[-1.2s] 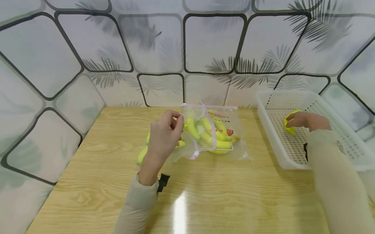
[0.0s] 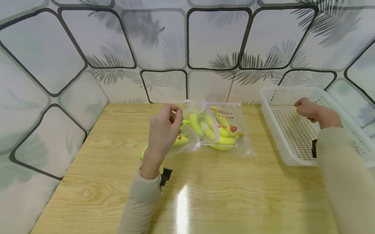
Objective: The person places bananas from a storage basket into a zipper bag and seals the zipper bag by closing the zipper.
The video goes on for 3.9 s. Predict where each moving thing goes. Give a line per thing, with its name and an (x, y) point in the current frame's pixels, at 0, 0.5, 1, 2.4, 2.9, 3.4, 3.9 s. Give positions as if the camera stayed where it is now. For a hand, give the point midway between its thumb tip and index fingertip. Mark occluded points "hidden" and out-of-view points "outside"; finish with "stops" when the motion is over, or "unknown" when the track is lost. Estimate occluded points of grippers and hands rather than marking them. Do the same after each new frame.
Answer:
yellow banana: hidden (296, 96) (273, 87) (216, 130) (214, 131) (214, 131) (210, 130)

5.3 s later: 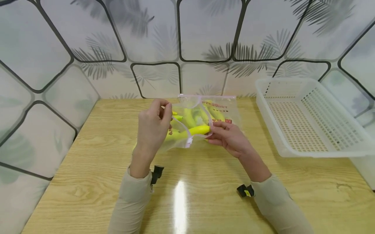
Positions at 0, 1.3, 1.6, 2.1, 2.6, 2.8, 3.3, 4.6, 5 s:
clear zipper bag with bananas: (175, 130) (158, 118) (156, 120) (156, 123) (153, 128) (155, 127) (162, 131) (196, 132) (197, 129)
left hand: (170, 107) (125, 84) (126, 85) (126, 86) (129, 74) (126, 74) (118, 89) (145, 106) (149, 104)
right hand: (209, 126) (174, 78) (175, 94) (155, 111) (158, 118) (171, 117) (194, 113) (245, 102) (247, 106)

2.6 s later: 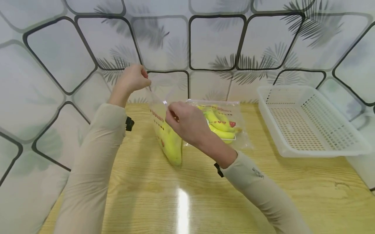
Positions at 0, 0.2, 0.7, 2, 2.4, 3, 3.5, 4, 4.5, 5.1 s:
clear zipper bag with bananas: (167, 125) (168, 124) (175, 128) (204, 128) (205, 126) (209, 127) (210, 127) (211, 127) (211, 129) (214, 129)
left hand: (147, 80) (143, 80) (137, 92) (161, 106) (165, 105) (169, 103) (167, 99) (178, 97) (240, 97) (245, 105)
right hand: (173, 115) (184, 114) (203, 112) (246, 103) (249, 107) (251, 104) (251, 104) (249, 104) (247, 106) (251, 107)

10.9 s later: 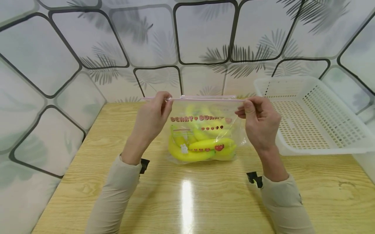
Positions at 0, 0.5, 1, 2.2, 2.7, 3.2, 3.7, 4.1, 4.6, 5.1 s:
clear zipper bag with bananas: (200, 130) (200, 129) (200, 130) (201, 121) (199, 122) (193, 113) (167, 112) (150, 114) (143, 118) (143, 126)
left hand: (171, 100) (158, 99) (150, 100) (164, 122) (170, 133) (161, 124) (141, 122) (128, 121) (124, 122) (123, 127)
right hand: (243, 102) (244, 101) (246, 101) (238, 111) (230, 144) (216, 133) (186, 119) (170, 119) (158, 121) (162, 126)

